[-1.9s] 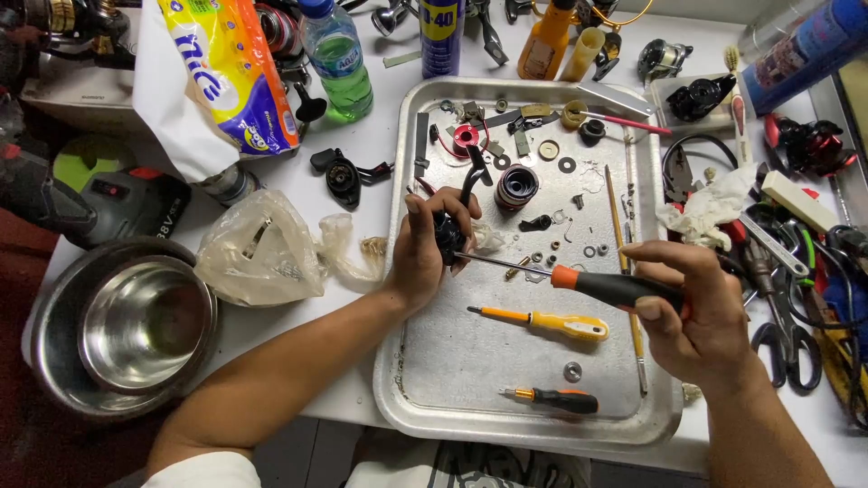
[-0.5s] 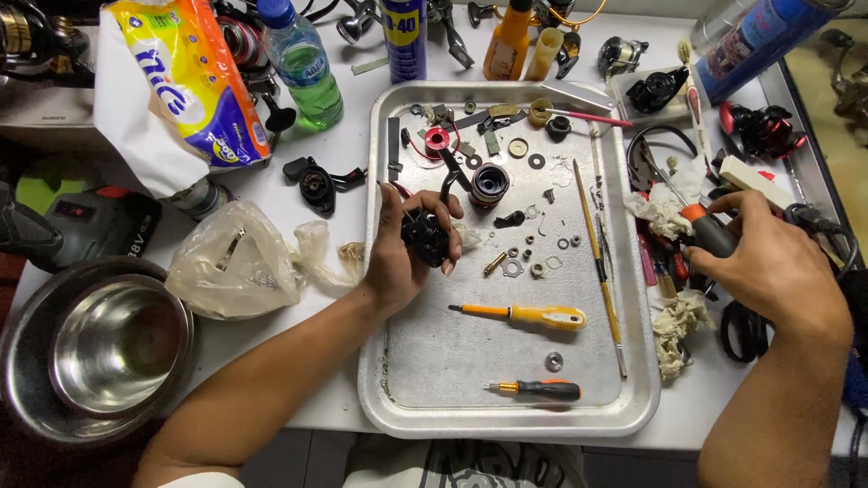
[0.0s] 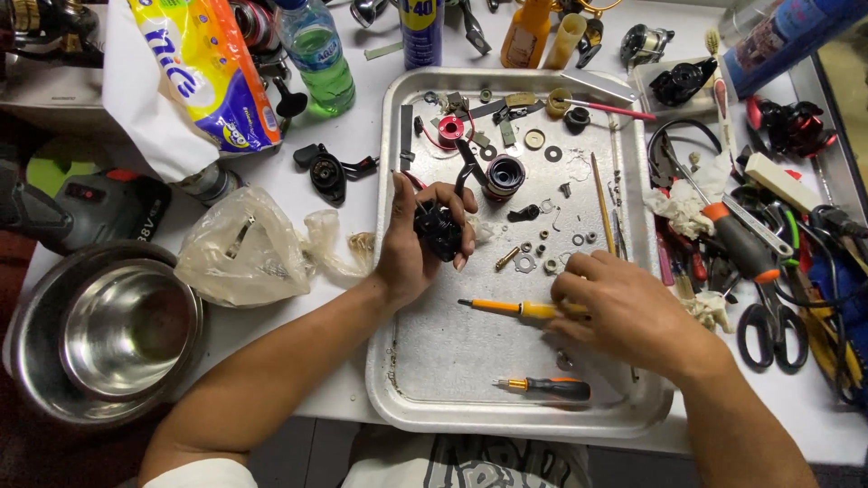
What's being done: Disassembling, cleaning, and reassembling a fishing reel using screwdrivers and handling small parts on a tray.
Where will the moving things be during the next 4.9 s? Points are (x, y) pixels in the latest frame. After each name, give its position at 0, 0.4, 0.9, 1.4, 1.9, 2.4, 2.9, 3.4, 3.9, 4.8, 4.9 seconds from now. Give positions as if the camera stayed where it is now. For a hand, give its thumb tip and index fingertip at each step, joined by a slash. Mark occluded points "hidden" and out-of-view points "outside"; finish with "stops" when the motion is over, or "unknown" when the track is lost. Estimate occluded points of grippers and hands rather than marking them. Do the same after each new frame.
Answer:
black fishing reel body: (439, 229) (447, 238) (454, 244) (454, 244) (456, 246) (457, 248) (457, 245) (456, 245) (454, 244) (470, 250) (476, 253)
yellow screwdriver: (534, 310) (559, 282) (550, 278) (549, 279) (548, 280) (547, 286) (546, 285) (547, 283) (548, 281) (633, 283) (618, 279)
left hand: (399, 180)/(460, 221) (408, 201)/(469, 232) (422, 217)/(475, 243) (425, 219)/(478, 245) (431, 222)/(475, 246) (439, 233)/(475, 249) (434, 224)/(473, 245) (432, 221)/(476, 244) (430, 218)/(475, 244) (451, 236)/(492, 246) (461, 247)/(498, 248)
right hand: (547, 333)/(555, 306) (579, 300)/(576, 275) (564, 297)/(566, 273) (564, 300)/(566, 274) (563, 307)/(565, 276) (575, 295)/(577, 262) (586, 301)/(592, 253) (580, 310)/(601, 260) (579, 302)/(607, 261) (640, 286)/(642, 266) (587, 285)/(585, 270)

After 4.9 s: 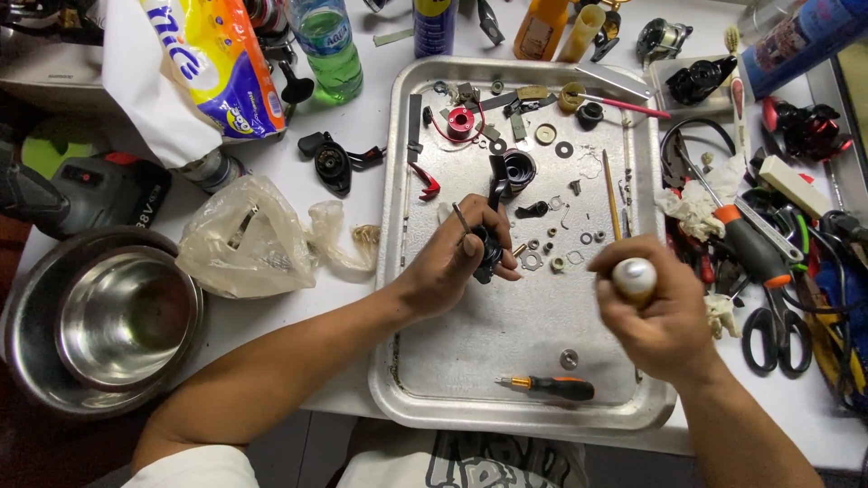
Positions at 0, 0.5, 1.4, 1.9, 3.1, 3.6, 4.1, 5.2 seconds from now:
black fishing reel body: (487, 251) (487, 248) (377, 167) (414, 201) (474, 250) (467, 252) (464, 257) (464, 261)
yellow screwdriver: (633, 282) (518, 293) (421, 272) (615, 247) (595, 284) (586, 280) (586, 270) (586, 269)
left hand: (474, 245)/(509, 246) (467, 226)/(508, 241) (317, 129)/(389, 144) (370, 145)/(438, 176) (515, 280)/(513, 245) (513, 271)/(508, 243) (510, 269)/(502, 251) (511, 271)/(508, 248)
right hand: (597, 286)/(597, 271) (498, 273)/(496, 264) (421, 286)/(411, 272) (567, 229)/(558, 214) (620, 302)/(628, 280) (637, 294)/(608, 275) (617, 289)/(640, 245) (658, 286)/(628, 218)

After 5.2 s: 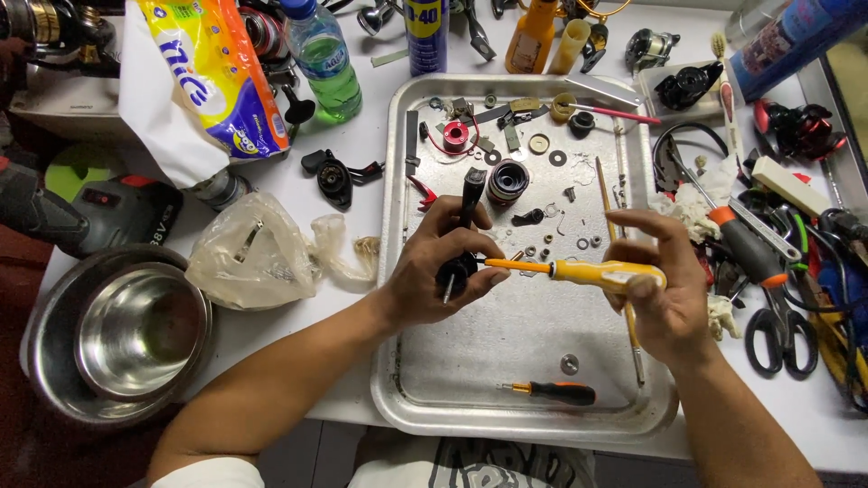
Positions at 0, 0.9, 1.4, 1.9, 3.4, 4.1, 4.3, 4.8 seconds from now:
black fishing reel body: (457, 267) (459, 271) (457, 272) (459, 274) (478, 289) (485, 293) (484, 292) (490, 295)
yellow screwdriver: (575, 272) (580, 272) (577, 272) (579, 273) (600, 294) (527, 317) (527, 319) (535, 312)
left hand: (503, 276)/(499, 253) (501, 281)/(494, 249) (501, 279)/(483, 260) (503, 283)/(483, 261) (520, 335)/(508, 261) (518, 334)/(516, 259) (515, 337)/(514, 258) (524, 315)/(522, 260)
right hand: (642, 286)/(615, 221) (626, 282)/(621, 229) (618, 277)/(613, 238) (655, 274)/(615, 228) (549, 295)/(549, 274) (498, 302)/(500, 288) (497, 304)/(500, 290) (505, 298)/(509, 292)

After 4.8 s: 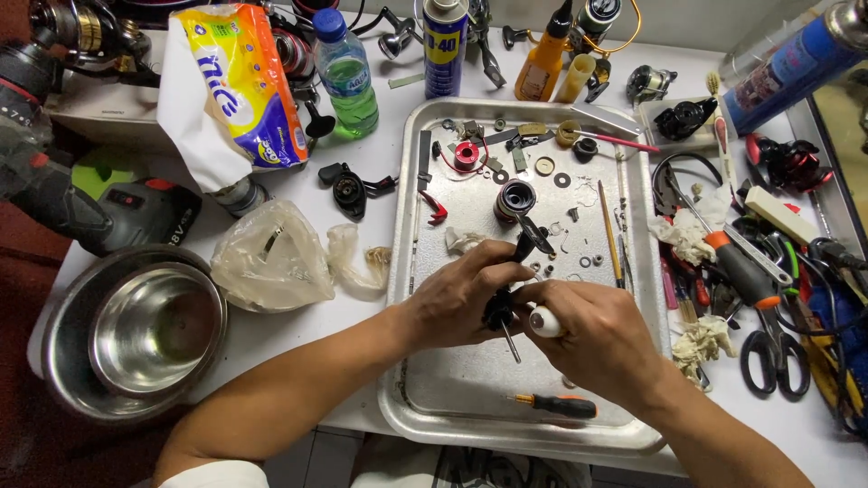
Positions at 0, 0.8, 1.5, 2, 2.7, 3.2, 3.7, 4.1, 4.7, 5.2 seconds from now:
black fishing reel body: (500, 305) (501, 305) (402, 189) (392, 188) (399, 200) (454, 248) (466, 251) (467, 255) (468, 262) (467, 263)
yellow screwdriver: (544, 321) (550, 320) (473, 275) (469, 264) (577, 261) (646, 265) (568, 302) stops
left hand: (532, 325)/(532, 272) (532, 318)/(531, 275) (440, 187)/(419, 158) (431, 182)/(408, 155) (424, 188)/(427, 171) (441, 212)/(478, 216) (456, 217)/(485, 228) (460, 219)/(487, 235) (463, 227)/(485, 256) (462, 227)/(485, 256)
right hand: (515, 307)/(519, 301) (528, 318)/(525, 308) (473, 292)/(468, 273) (432, 281)/(435, 273) (532, 260)/(524, 247) (688, 272)/(674, 256) (592, 314)/(586, 294) stops

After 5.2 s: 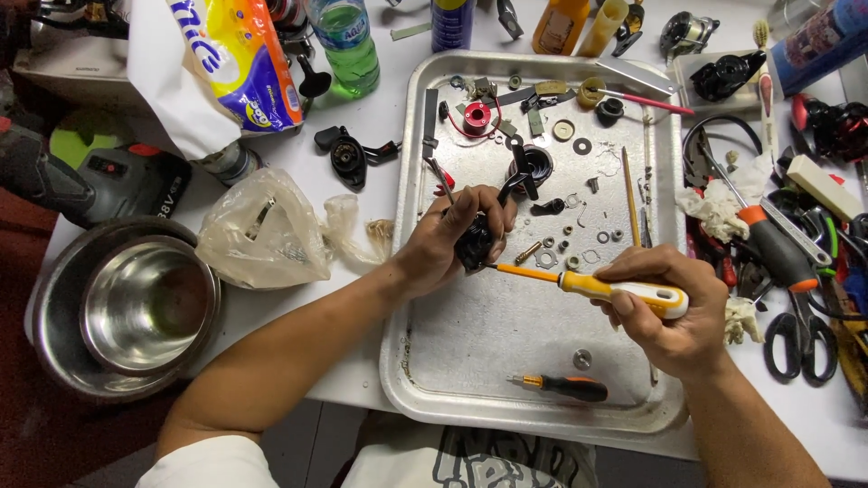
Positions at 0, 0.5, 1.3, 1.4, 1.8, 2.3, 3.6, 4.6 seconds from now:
black fishing reel body: (475, 240) (471, 237) (467, 224) (466, 224) (464, 224) (461, 225) (452, 207) (456, 222)
yellow screwdriver: (586, 285) (568, 291) (548, 286) (547, 284) (549, 281) (549, 275) (544, 271) (557, 272)
left hand: (470, 200)/(496, 232) (478, 205)/(491, 237) (482, 188)/(487, 216) (480, 186)/(486, 217) (475, 183)/(483, 214) (472, 180)/(480, 212) (455, 158)/(468, 198) (463, 163)/(474, 207)
right hand: (613, 294)/(604, 276) (591, 312)/(575, 282) (580, 291)/(549, 266) (572, 295)/(554, 280) (600, 284)/(570, 247) (569, 297)/(579, 251) (566, 298)/(601, 231) (580, 304)/(616, 222)

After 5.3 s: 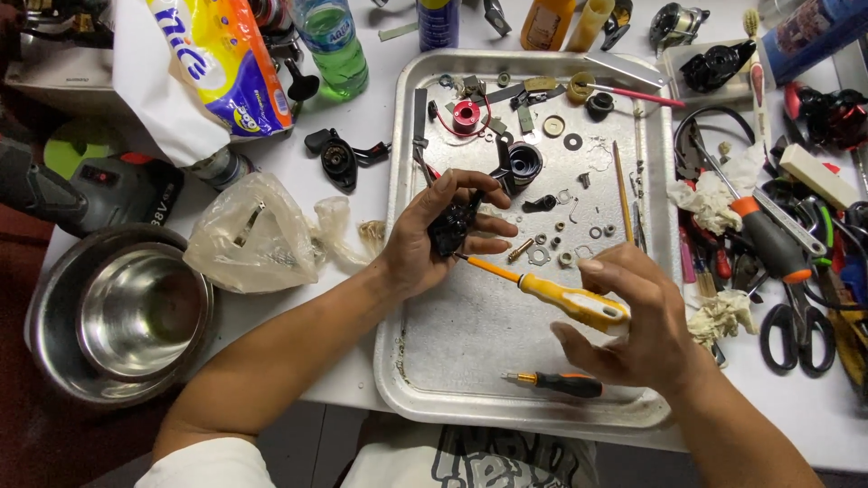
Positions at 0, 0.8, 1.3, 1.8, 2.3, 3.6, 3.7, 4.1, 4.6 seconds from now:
black fishing reel body: (452, 226) (480, 248) (466, 237) (390, 171) (381, 167) (379, 166) (379, 166) (380, 164) (389, 164)
yellow screwdriver: (544, 289) (555, 297) (518, 276) (486, 262) (456, 227) (478, 218) (478, 218) (496, 217) (539, 223)
left hand: (445, 172)/(495, 181) (447, 202)/(507, 200) (448, 200)/(493, 184) (362, 128)/(404, 122) (352, 121)/(395, 119) (346, 117)/(393, 120) (347, 118)/(393, 119) (347, 118)/(394, 119) (356, 120)/(403, 122)
right hand: (555, 318)/(583, 263) (513, 291)/(516, 276) (485, 270)/(495, 262) (437, 260)/(452, 262) (440, 231)/(437, 221) (424, 234)/(430, 240) (430, 239)/(435, 242) (442, 234)/(453, 231) (477, 219)/(473, 215)

